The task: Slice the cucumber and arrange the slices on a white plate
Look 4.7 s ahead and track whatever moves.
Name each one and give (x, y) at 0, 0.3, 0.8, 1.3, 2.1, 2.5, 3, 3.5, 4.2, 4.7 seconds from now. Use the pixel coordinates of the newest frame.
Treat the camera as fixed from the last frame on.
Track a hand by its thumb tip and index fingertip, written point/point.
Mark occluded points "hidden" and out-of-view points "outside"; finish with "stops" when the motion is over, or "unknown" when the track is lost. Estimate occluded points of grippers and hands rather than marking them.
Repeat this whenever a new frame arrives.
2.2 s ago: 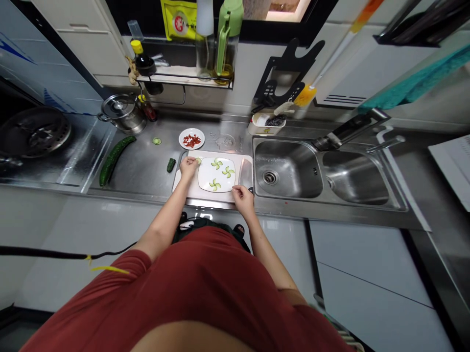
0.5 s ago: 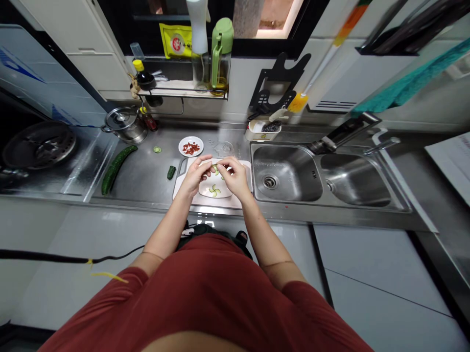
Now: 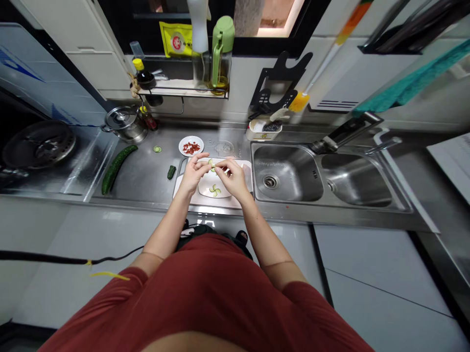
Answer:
thin cucumber slice: (213, 167) (212, 168) (209, 170) (206, 176) (206, 177) (206, 175) (207, 173) (206, 175) stops
left hand: (212, 166)/(209, 155) (212, 166)/(209, 156) (207, 170)/(208, 162) (205, 175)/(206, 169) (202, 175)/(206, 171) (203, 175)/(205, 172) (203, 174)/(205, 170) (203, 174)/(205, 171) (201, 173)/(202, 170) (193, 169)/(192, 165)
right hand: (217, 168)/(216, 169) (215, 168)/(215, 170) (211, 172)/(210, 174) (209, 178)/(207, 179) (208, 177)/(208, 178) (209, 178)/(207, 178) (209, 177)/(207, 178) (208, 179)/(207, 178) (208, 179)/(207, 177) (220, 181)/(218, 181)

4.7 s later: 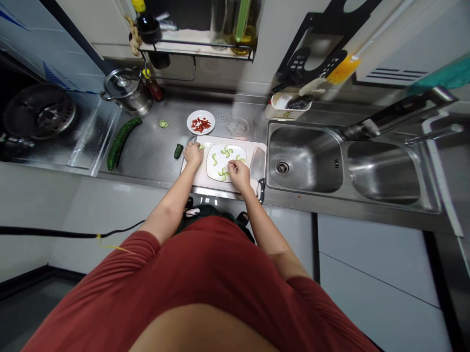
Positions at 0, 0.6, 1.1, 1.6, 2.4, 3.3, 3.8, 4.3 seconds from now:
thin cucumber slice: (201, 147) (203, 146) (214, 147) (227, 152) (235, 158) (233, 155) (222, 152) (217, 157)
left hand: (202, 149)/(200, 145) (202, 148)/(202, 145) (212, 145)/(210, 142) (226, 149)/(222, 146) (234, 151)/(231, 147) (230, 155)/(231, 150) (224, 154)/(220, 145) (215, 158)/(214, 153)
right hand: (231, 165)/(228, 164) (239, 170)/(236, 169) (236, 164)/(233, 163) (238, 154)/(236, 153) (238, 150)/(235, 154) (236, 150)/(234, 156) (229, 149)/(228, 153) (221, 154)/(220, 156)

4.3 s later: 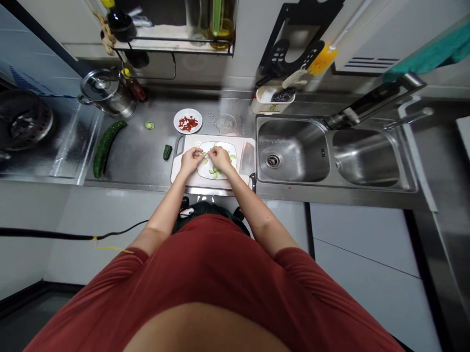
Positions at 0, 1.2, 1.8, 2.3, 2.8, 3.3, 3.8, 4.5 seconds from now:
right hand: (210, 152)/(209, 155) (210, 155)/(209, 156) (210, 156)/(209, 156) (209, 155)/(209, 156) (207, 156)/(209, 155) (208, 155)/(209, 155) (222, 159)/(220, 160) (234, 163)/(232, 164)

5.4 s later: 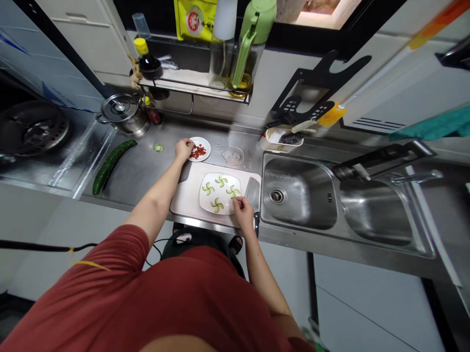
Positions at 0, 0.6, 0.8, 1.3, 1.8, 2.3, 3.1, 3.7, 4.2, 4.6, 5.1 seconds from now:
small red chili piece: hidden (191, 147) (194, 148) (202, 156) (217, 170) (223, 179) stops
left hand: (192, 144)/(193, 144) (192, 146)/(192, 147) (193, 147)/(192, 148) (204, 157)/(203, 156) (219, 174)/(216, 167) (223, 181)/(222, 172) unknown
right hand: (235, 200)/(234, 201) (231, 201)/(229, 202) (231, 202)/(230, 202) (230, 188)/(228, 187) (226, 177)/(225, 174) (224, 181)/(223, 179) stops

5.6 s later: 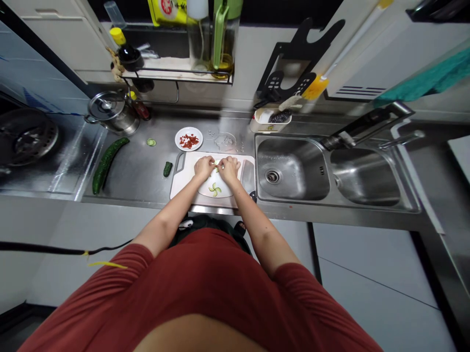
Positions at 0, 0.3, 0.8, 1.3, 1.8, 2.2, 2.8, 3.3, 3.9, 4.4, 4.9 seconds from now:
small red chili piece: hidden hidden hidden hidden hidden hidden hidden hidden (185, 137) (187, 138) (200, 141)
left hand: (214, 165)/(214, 163) (214, 165)/(214, 163) (212, 165)/(213, 163) (192, 152)/(193, 150) (179, 142)/(179, 142) (183, 143)/(181, 142) (179, 139)/(179, 140) (184, 135)/(183, 137) (185, 138)/(185, 138) (189, 137)/(188, 138) (199, 137)/(199, 139)
right hand: (220, 165)/(220, 166) (220, 165)/(220, 166) (223, 164)/(222, 165) (228, 175)/(225, 177) (237, 183)/(234, 184) (239, 184)/(237, 185) (239, 184)/(237, 185) (235, 182)/(233, 183) (234, 182)/(232, 182) (231, 176)/(229, 176) (209, 145)/(208, 147)

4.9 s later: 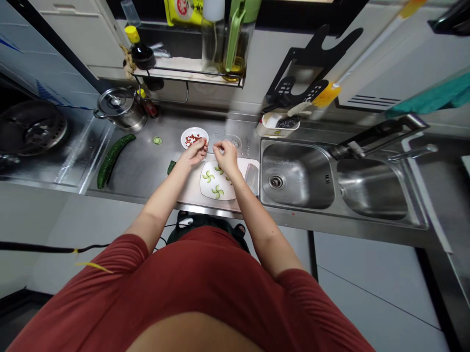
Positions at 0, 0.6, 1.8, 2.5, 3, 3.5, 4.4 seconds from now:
small red chili piece: (206, 142) (206, 142) (202, 141) (210, 141) (216, 145) (221, 148) (227, 154)
left hand: (205, 138)/(205, 140) (205, 142)/(205, 141) (198, 144)/(197, 142) (192, 145)/(192, 142) (187, 142)/(187, 138) (219, 153)/(217, 150) (226, 156)/(224, 155)
right hand: (215, 147)/(214, 149) (207, 142)/(207, 145) (203, 140)/(203, 142) (209, 137)/(209, 140) (216, 141)/(216, 145) (224, 146)/(222, 148) (231, 156)/(230, 155)

